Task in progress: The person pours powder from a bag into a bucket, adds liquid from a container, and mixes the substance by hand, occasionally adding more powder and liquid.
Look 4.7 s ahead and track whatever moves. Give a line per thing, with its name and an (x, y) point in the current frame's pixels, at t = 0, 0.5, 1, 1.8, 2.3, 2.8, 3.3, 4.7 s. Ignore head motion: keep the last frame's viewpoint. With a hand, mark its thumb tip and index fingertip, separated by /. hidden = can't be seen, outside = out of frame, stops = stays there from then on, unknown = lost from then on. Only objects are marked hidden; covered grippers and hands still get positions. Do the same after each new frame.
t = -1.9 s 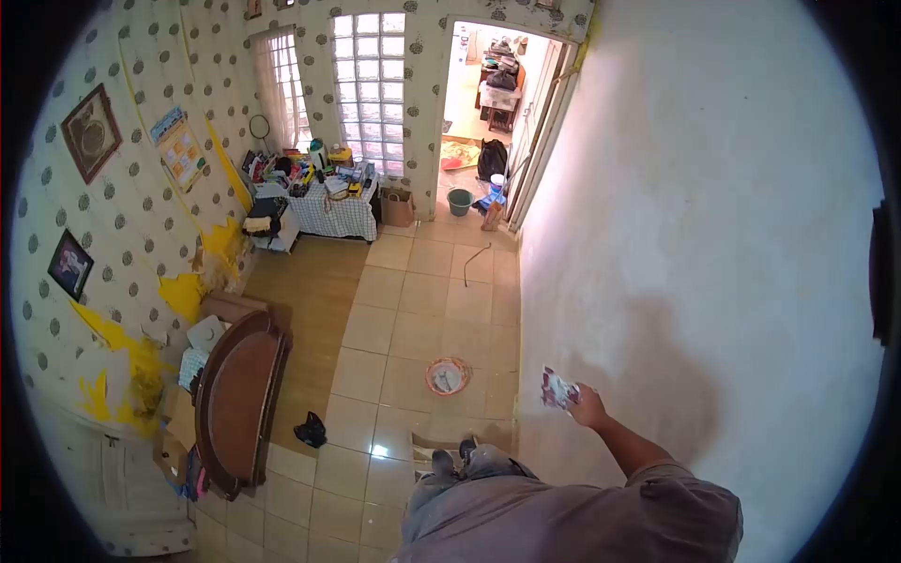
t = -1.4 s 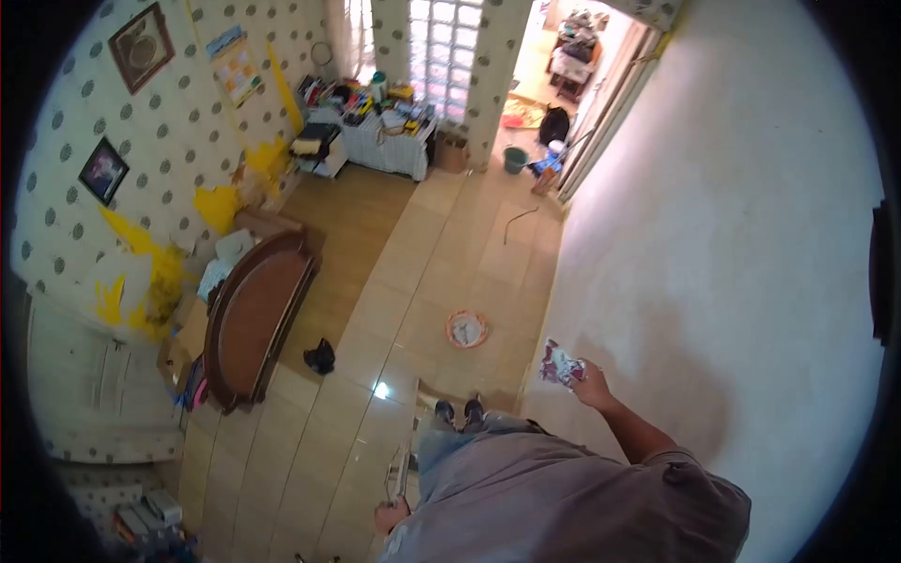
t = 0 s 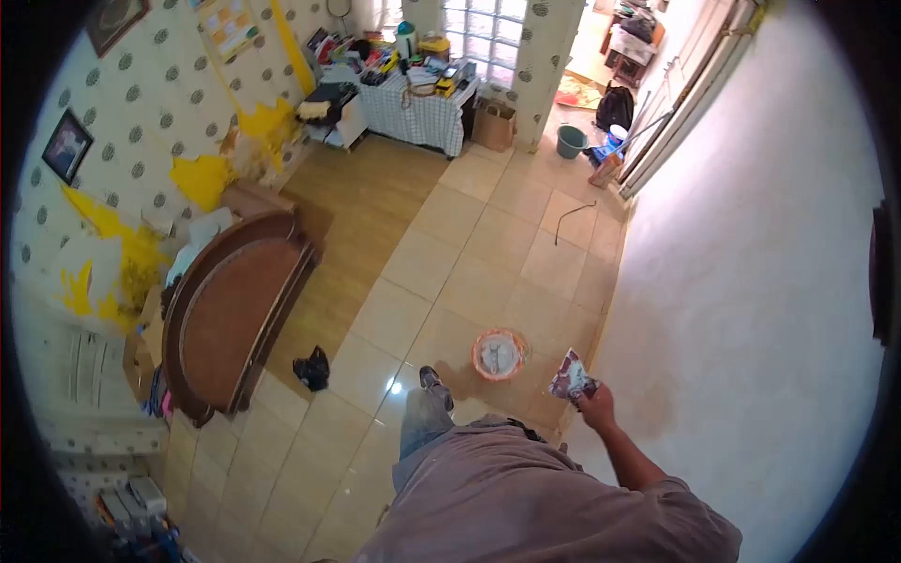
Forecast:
wide dark red scraper: (572, 377) (535, 330) (572, 299) (598, 197) (620, 187) hidden hidden (585, 159)
left hand: outside (402, 284)/(396, 279) (431, 230)/(429, 221) (522, 118)/(519, 119) (558, 117)/(555, 117) (649, 132)/(650, 133) (689, 133)/(689, 134) (615, 128)/(615, 129)
right hand: (578, 403)/(581, 398) (536, 338)/(540, 338) (570, 306)/(570, 307) (595, 209)/(595, 212) (615, 195)/(616, 199) (671, 193)/(668, 198) (703, 187)/(705, 195) (581, 162)/(574, 166)

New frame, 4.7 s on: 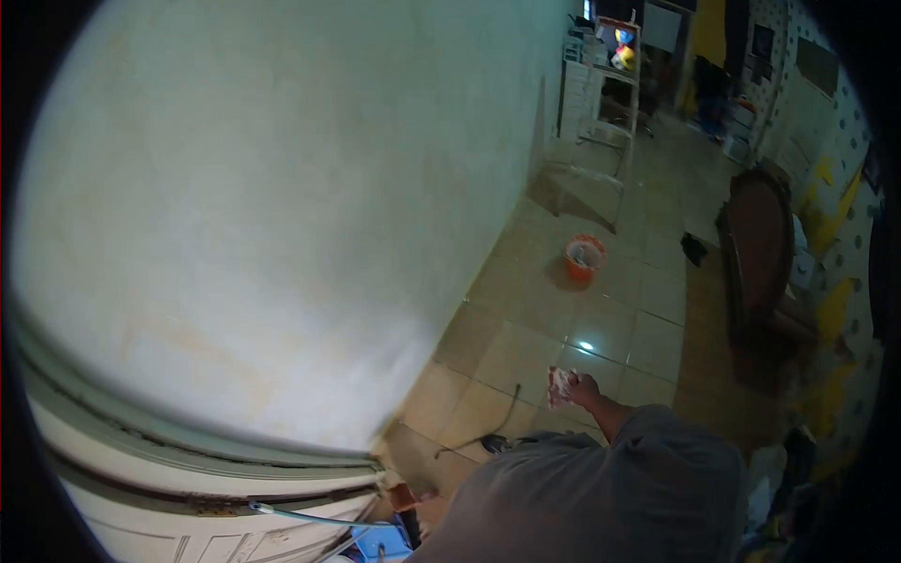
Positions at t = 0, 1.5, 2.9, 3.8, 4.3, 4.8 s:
wide dark red scraper: (562, 384) (588, 277) (585, 197) (580, 229) stops
orange mixing bucket: (584, 258) (581, 247) (527, 226) stops
narrow plaster-covered putty knife: hidden (578, 255) (578, 255) (504, 251) (592, 198) (584, 176)
brown paper cement bag: (403, 497) (403, 497) (403, 497) (539, 244) (536, 226) (569, 141)
left hand: (418, 523)/(411, 527) (557, 382)/(555, 393) (623, 240)/(616, 258) (559, 244)/(558, 252) (554, 243)/(541, 232) (581, 153)/(574, 147)
right hand: (565, 383)/(572, 383) (588, 270)/(589, 270) (589, 186)/(585, 188) (522, 221)/(517, 215) (594, 187)/(592, 184) (592, 181)/(574, 164)

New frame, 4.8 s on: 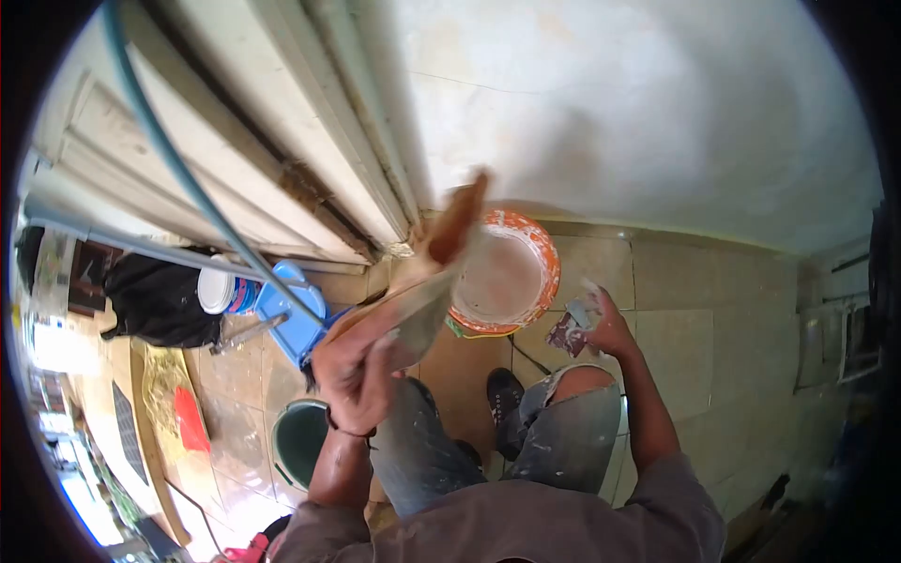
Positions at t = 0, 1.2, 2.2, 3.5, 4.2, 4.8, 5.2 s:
brown paper cement bag: (418, 289) (575, 283) (565, 270) stops
left hand: (383, 334)/(392, 309) (544, 304)/(574, 302) (531, 294)/(565, 283) (527, 288)/(555, 286) (520, 290)/(546, 285) stops
right hand: (574, 334)/(595, 287) (573, 277)/(590, 274) (543, 256)/(562, 242) (529, 250)/(557, 242) stops

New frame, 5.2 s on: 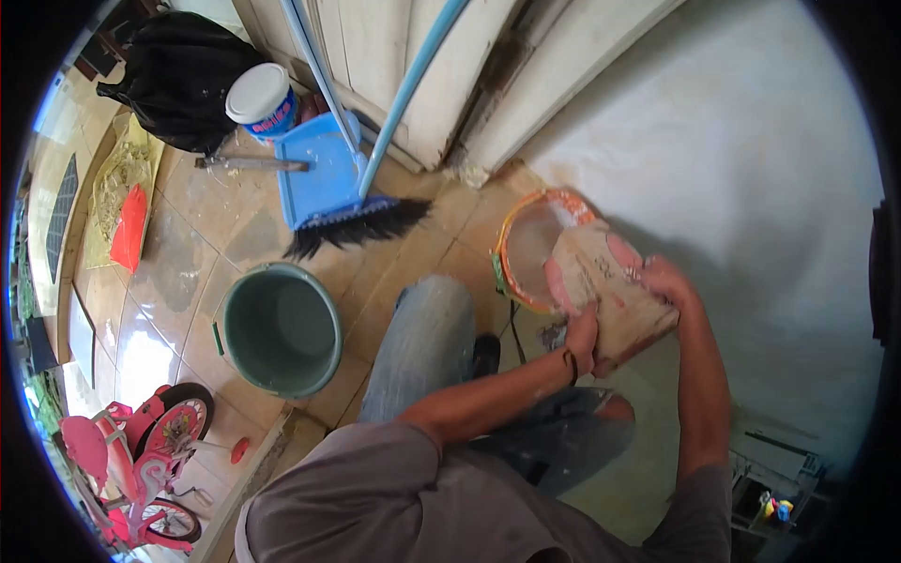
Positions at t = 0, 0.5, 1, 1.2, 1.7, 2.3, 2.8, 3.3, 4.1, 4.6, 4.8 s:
brown paper cement bag: (610, 294) (607, 292) (602, 294) (602, 297) (609, 299) (602, 298) (594, 304) (595, 315) (599, 316) (613, 305) (612, 304)
left hand: (592, 295)/(600, 302) (590, 296)/(599, 306) (584, 299)/(594, 311) (584, 299)/(593, 309) (572, 288)/(600, 295) (558, 283)/(583, 284) (555, 282)/(575, 279) (557, 287)/(577, 287) (555, 290)/(569, 291) (562, 286)/(569, 293) (562, 285)/(574, 289)
right hand: (625, 267)/(644, 279) (624, 267)/(642, 280) (619, 273)/(638, 285) (621, 275)/(636, 286) (622, 283)/(634, 296) (618, 290)/(620, 297) (619, 307)/(622, 316) (618, 326)/(618, 333) (623, 322)/(624, 331) (630, 301)/(631, 304) (628, 302)/(629, 305)

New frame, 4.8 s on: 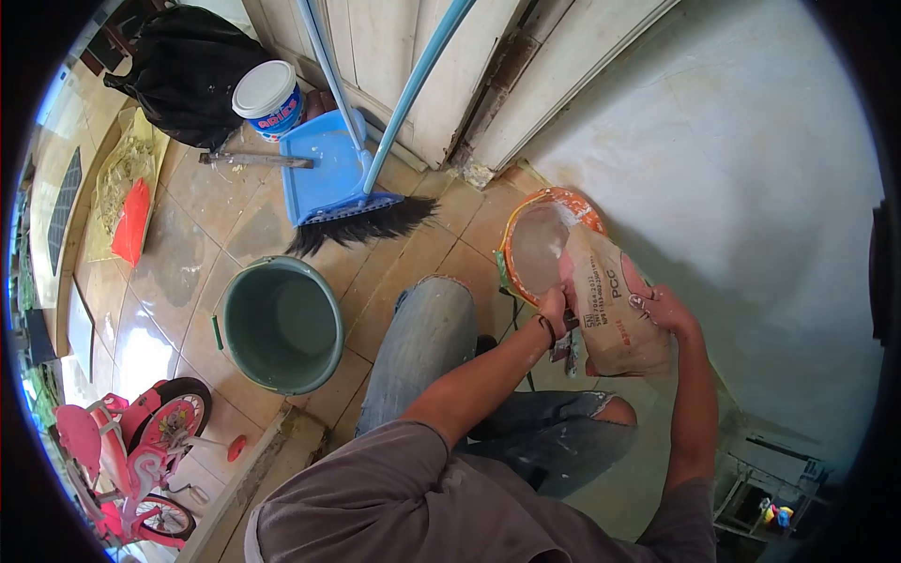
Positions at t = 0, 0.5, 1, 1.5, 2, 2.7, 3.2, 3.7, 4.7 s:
brown paper cement bag: (617, 303) (612, 304) (603, 309) (606, 317) (588, 311) (556, 329) (555, 345) (484, 270) (444, 162)
green plastic bucket: (282, 325) (282, 325) (282, 325) (282, 325) (282, 325) (282, 325) (282, 325) (282, 325) (259, 307)
left hand: (566, 284)/(578, 288) (565, 284)/(574, 287) (560, 285)/(568, 290) (566, 291)/(572, 296) (570, 288)/(572, 301) (551, 327)/(553, 321) (544, 326)/(548, 316) (458, 237)/(461, 226) (276, 357)/(272, 344)
right hand: (633, 301)/(634, 304) (630, 304)/(628, 308) (623, 314)/(629, 323) (626, 324)/(632, 334) (607, 338)/(610, 346) (573, 365)/(578, 352) (604, 373)/(611, 364) (545, 308)/(547, 293) (492, 202)/(506, 179)

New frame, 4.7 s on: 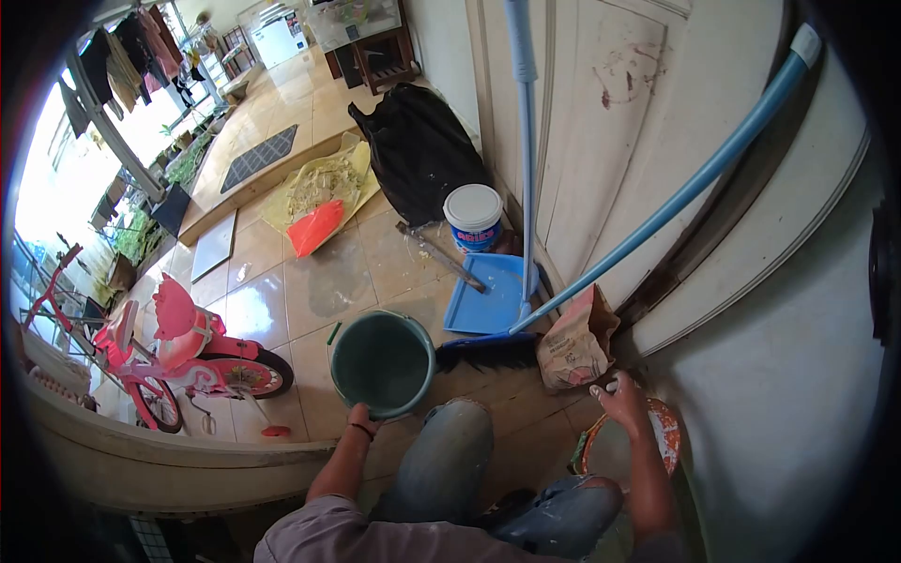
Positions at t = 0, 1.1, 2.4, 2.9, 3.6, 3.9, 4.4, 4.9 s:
white tub with blue label: (476, 222) (473, 218) (452, 213) (499, 391) (520, 448) (514, 442) stops
round white tub lid: (473, 207) (472, 206) (450, 201) (501, 389) (528, 453) (516, 446) (513, 449) (567, 496)
green plastic bucket: (383, 365) (361, 304) stops
left hand: (369, 404)/(372, 394) (464, 215)/(468, 223) (418, 158)/(443, 169) (441, 299)/(473, 335) (522, 424)/(518, 417) (517, 402)/(511, 403) (493, 408)/(495, 409) (514, 387)/(503, 397)
right hand: (597, 391)/(616, 378) outside outside (594, 460)/(605, 445) (539, 476)/(547, 459) (534, 445)/(545, 425) (513, 419)/(527, 409) (580, 512)/(586, 509)

